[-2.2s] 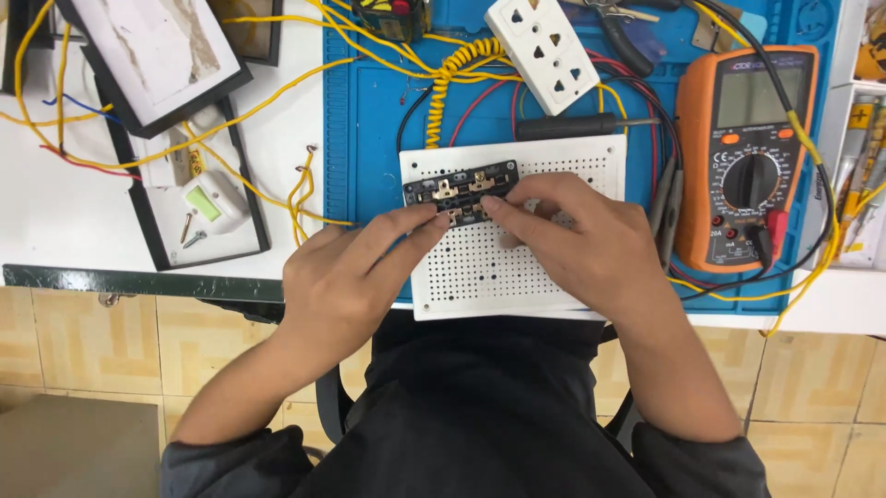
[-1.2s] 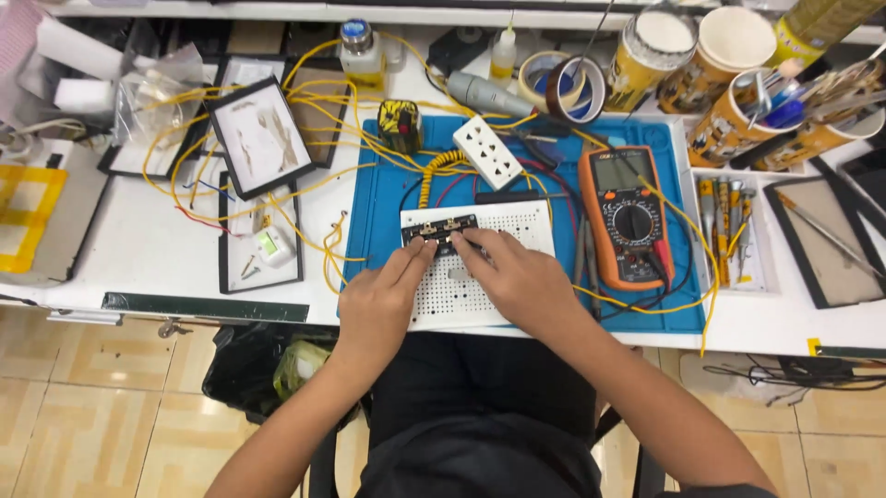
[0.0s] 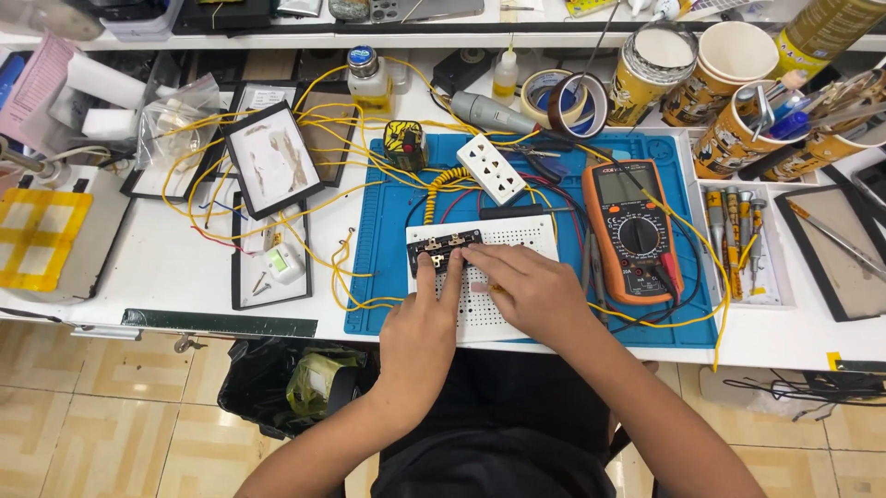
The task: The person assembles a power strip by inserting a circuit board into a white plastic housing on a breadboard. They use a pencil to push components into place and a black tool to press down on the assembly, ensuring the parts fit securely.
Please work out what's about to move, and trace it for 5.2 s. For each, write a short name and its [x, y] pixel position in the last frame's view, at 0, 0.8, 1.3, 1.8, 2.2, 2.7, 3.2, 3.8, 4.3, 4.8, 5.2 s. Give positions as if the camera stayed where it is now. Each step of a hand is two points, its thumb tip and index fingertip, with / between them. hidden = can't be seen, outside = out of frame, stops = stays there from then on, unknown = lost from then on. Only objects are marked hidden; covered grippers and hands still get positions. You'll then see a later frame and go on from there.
yellow-handled flat blade tool: [493, 288] [511, 268] [506, 256] [505, 255] [504, 257] [502, 257] [502, 256] [490, 274] [489, 277] stops
left hand: [436, 295]/[455, 255] [442, 267]/[444, 253] [442, 257]/[443, 249] [445, 259]/[443, 245] [441, 260]/[440, 241] [433, 263]/[442, 245] [432, 265]/[428, 248] [419, 268]/[426, 252] [420, 264]/[423, 252] stops
right hand: [493, 271]/[464, 254] [482, 258]/[472, 244] [475, 254]/[469, 244] [472, 253]/[480, 247] [472, 255]/[473, 248] [471, 254]/[481, 250] [473, 251]/[471, 242] [479, 264]/[458, 256] [492, 269]/[449, 253] [451, 266]/[481, 266] [496, 262]/[456, 256]

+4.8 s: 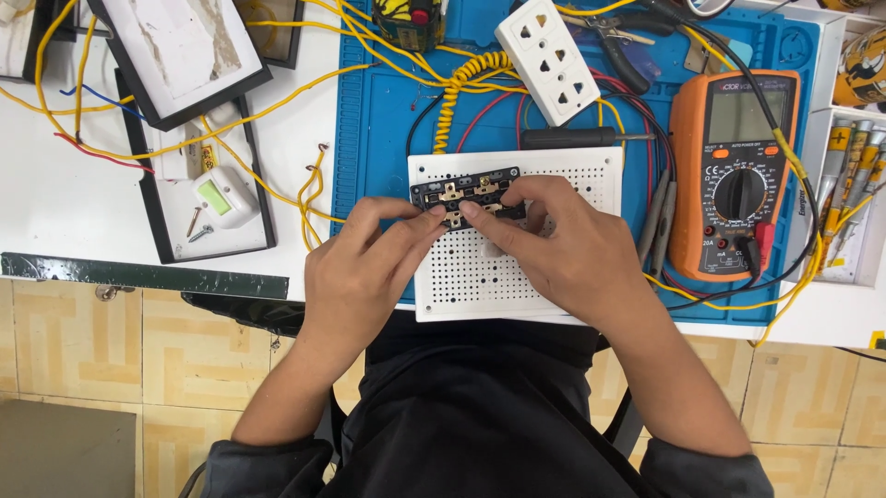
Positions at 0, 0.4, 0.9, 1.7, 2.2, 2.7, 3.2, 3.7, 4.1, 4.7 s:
brass contact strip: [469, 212] [468, 222] [472, 230] [464, 214] [465, 209] [464, 207] [463, 204] stops
yellow-handled flat blade tool: [528, 246] [531, 251] [522, 267] [513, 258] [505, 275] [513, 278] [512, 279] [541, 267] [549, 222] [555, 227]
left hand: [438, 226]/[430, 212] [436, 229]/[432, 208] [421, 222]/[436, 212] [445, 225]/[449, 211] [439, 227]/[449, 222] [443, 222]/[485, 199] [459, 224]/[477, 200] [429, 230]/[436, 196] [414, 251]/[381, 188] [397, 231]/[353, 174]
right hand: [472, 219]/[509, 211] [534, 216]/[483, 211] [525, 217]/[479, 211] [511, 237]/[476, 211] [503, 250]/[480, 212] [528, 246]/[494, 208] [533, 251]/[492, 212] [539, 241]/[505, 208] [503, 232]/[517, 148] [509, 238]/[513, 187]

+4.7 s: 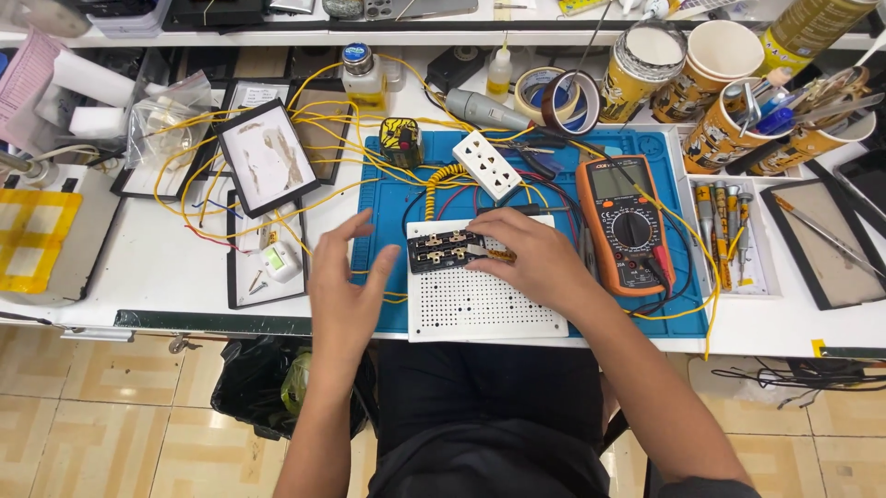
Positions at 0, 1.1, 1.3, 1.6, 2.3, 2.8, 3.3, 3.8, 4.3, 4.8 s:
white perforated plastic board: [485, 279] [496, 271] [489, 269] [488, 270] [485, 257] [482, 267] [479, 269] [479, 274] stops
brass contact strip: [448, 256] [449, 278] [452, 282] [454, 277] [457, 249] [458, 246] [451, 249] [452, 249] [449, 244] [446, 255]
yellow-handled flat blade tool: [503, 255] [511, 298] [547, 254] [522, 251] [508, 203] hidden hidden hidden [522, 221] [536, 221]
left hand: [390, 247]/[364, 213] [453, 284]/[431, 238] [453, 287]/[431, 246] [453, 284]/[438, 252] [457, 250]/[446, 222] [459, 244]/[442, 228] [446, 248]/[438, 235] [442, 246]/[433, 239] [382, 233]/[370, 224] [432, 271]/[441, 249]
right hand: [472, 265]/[470, 230] [476, 278]/[474, 247] [487, 287]/[489, 217] [488, 280]/[478, 214] [479, 246]/[475, 201] [461, 251]/[459, 205] [460, 250]/[458, 204] [472, 253]/[469, 206] [479, 244]/[478, 206] [508, 216]/[495, 205]

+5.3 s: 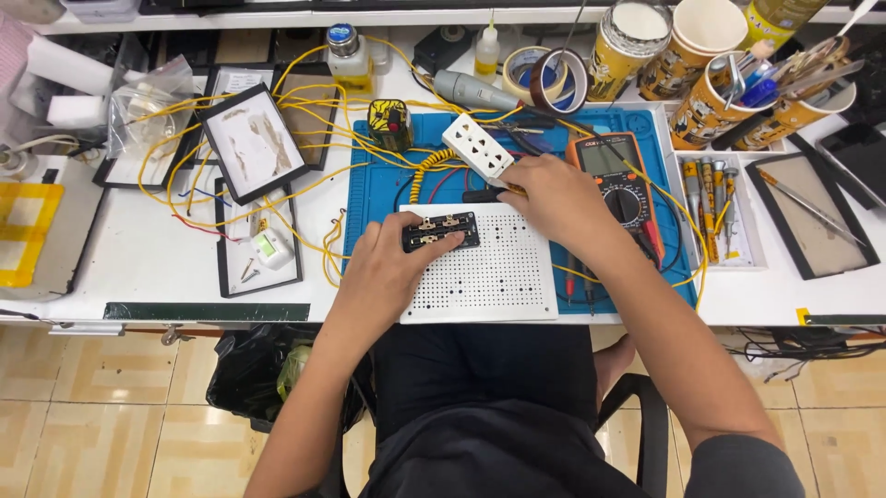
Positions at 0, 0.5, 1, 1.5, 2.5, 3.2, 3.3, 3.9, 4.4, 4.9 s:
black-handled screwdriver: [491, 195] [498, 153] [504, 135] [508, 155] [595, 145] [804, 174] [824, 170] [560, 88] [561, 126] [535, 141]
left hand: [421, 252]/[454, 241] [436, 248]/[459, 240] [461, 230]/[460, 231] [456, 225]/[463, 203] [433, 125]/[448, 106] [432, 111]/[445, 95] [432, 113]/[448, 93] [451, 169]/[462, 137] [469, 190]/[468, 137] [471, 199]/[474, 148]
right hand: [505, 195]/[500, 185] [518, 173]/[508, 149] [512, 157]/[505, 116] [513, 170]/[494, 129] [591, 130]/[563, 145] [802, 157]/[771, 167] [843, 141]/[814, 146] [558, 98]/[552, 68] [534, 138]/[597, 82] [509, 156]/[563, 102]

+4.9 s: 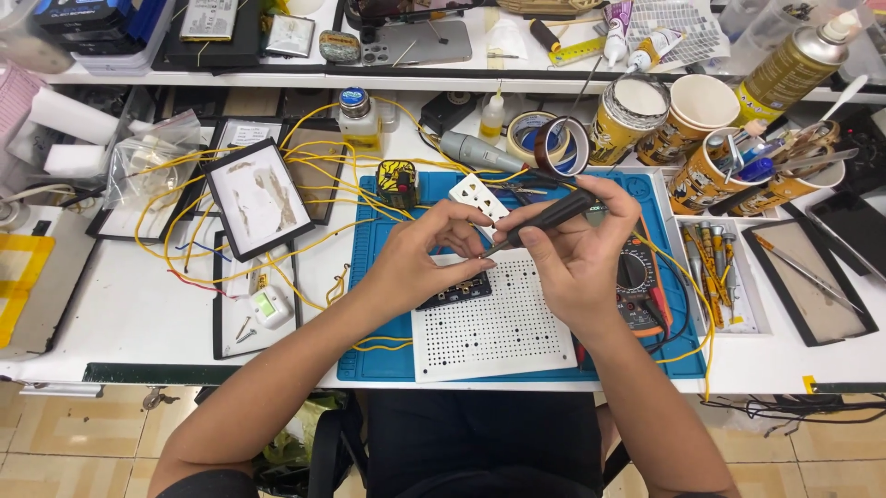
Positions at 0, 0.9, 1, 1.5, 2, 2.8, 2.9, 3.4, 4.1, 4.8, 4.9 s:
black-handled screwdriver: [551, 216] [511, 221] [508, 224] [491, 249] [469, 257] [433, 267] [426, 265] [446, 273] [450, 274] [457, 283] [453, 285]
left hand: [483, 267]/[488, 218] [480, 276]/[487, 221] [479, 288]/[486, 224] [460, 259]/[477, 240] [445, 287]/[462, 252] [411, 316]/[432, 269] [419, 315]/[439, 269] [418, 314]/[441, 268] [428, 318]/[449, 271] stops
right hand: [525, 229]/[580, 182] [497, 245]/[538, 177] [493, 252]/[532, 184] [477, 272]/[512, 206] [457, 284]/[480, 223] [430, 288]/[433, 238] [429, 288]/[425, 237] [446, 283]/[444, 250] [447, 278]/[434, 251] [453, 285]/[441, 261] [450, 288]/[435, 264]

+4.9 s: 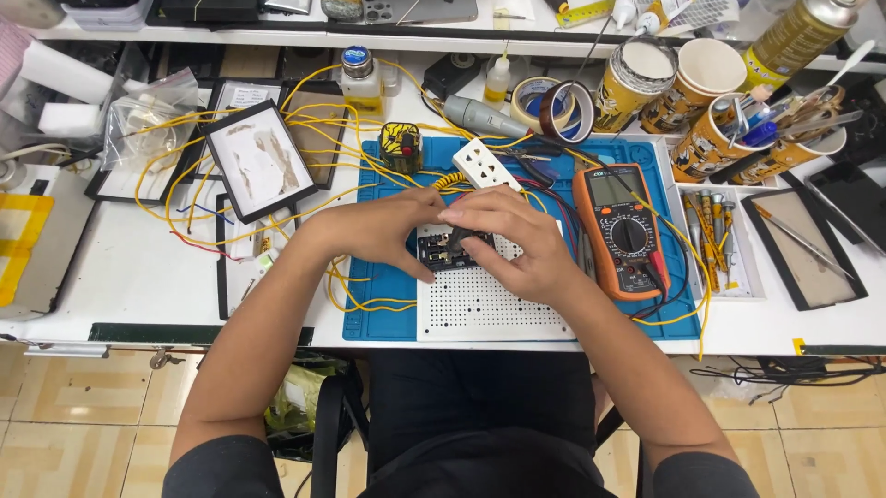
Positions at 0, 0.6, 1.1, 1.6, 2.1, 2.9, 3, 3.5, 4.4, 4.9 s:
left hand: [431, 285]/[454, 231] [432, 284]/[457, 230] [462, 271]/[468, 234] [455, 276]/[466, 231] [455, 270]/[463, 241] [455, 266]/[465, 239] [452, 265]/[467, 240] [448, 270]/[460, 249] [449, 266]/[467, 246] [450, 270]/[459, 251]

